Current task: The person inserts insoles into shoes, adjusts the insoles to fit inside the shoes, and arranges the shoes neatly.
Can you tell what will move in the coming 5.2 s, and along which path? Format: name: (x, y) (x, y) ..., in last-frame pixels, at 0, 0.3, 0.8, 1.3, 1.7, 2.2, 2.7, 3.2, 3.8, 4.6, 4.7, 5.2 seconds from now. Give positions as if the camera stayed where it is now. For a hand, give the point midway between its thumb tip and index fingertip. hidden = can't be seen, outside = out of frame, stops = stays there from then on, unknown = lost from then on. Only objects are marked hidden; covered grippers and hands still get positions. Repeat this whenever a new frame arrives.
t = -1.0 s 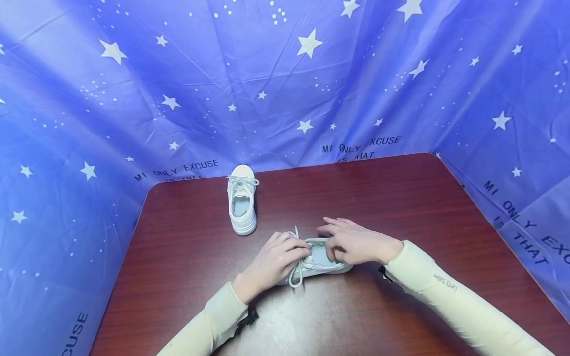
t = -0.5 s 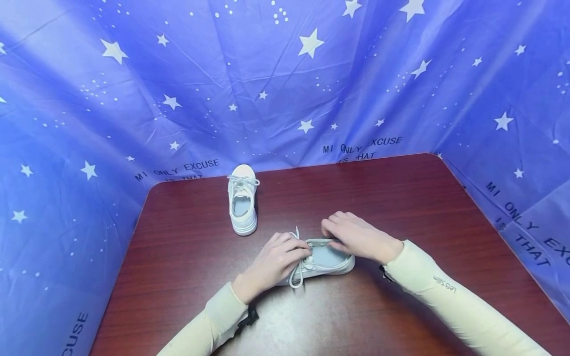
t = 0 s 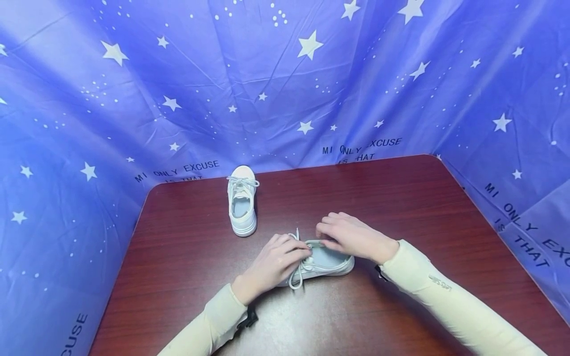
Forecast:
white lace-up sneaker: (310, 262) (309, 263) (308, 265) (309, 265) (315, 258) (317, 217) (308, 198) stops
left hand: (315, 256) (309, 252) (298, 244) (297, 244) (294, 243) (294, 243) (294, 245) (293, 244) (276, 231) (236, 202) (236, 203) (239, 206)
right hand: (329, 242) (323, 243) (318, 246) (319, 246) (331, 241) (335, 205) (327, 186) (329, 184) (343, 190) (327, 192) stops

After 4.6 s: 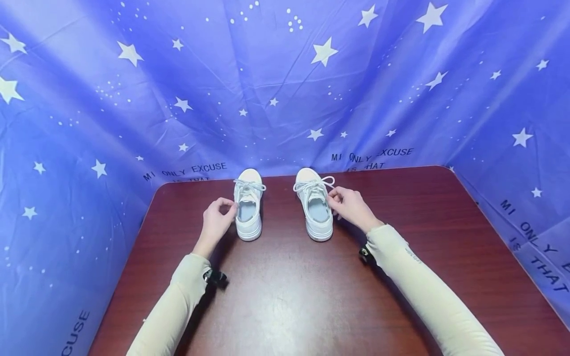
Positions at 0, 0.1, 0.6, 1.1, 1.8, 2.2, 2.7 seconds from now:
white lace-up sneaker: (314, 204) (314, 204) (313, 203) (306, 201) stops
white lace-up sneaker: (248, 204) (248, 204) (253, 205) (262, 206) (275, 205) stops
left hand: (242, 206) (242, 207) (245, 209) (255, 210) (268, 209) stops
right hand: (335, 199) (336, 200) (337, 199) (329, 196) (326, 195) stops

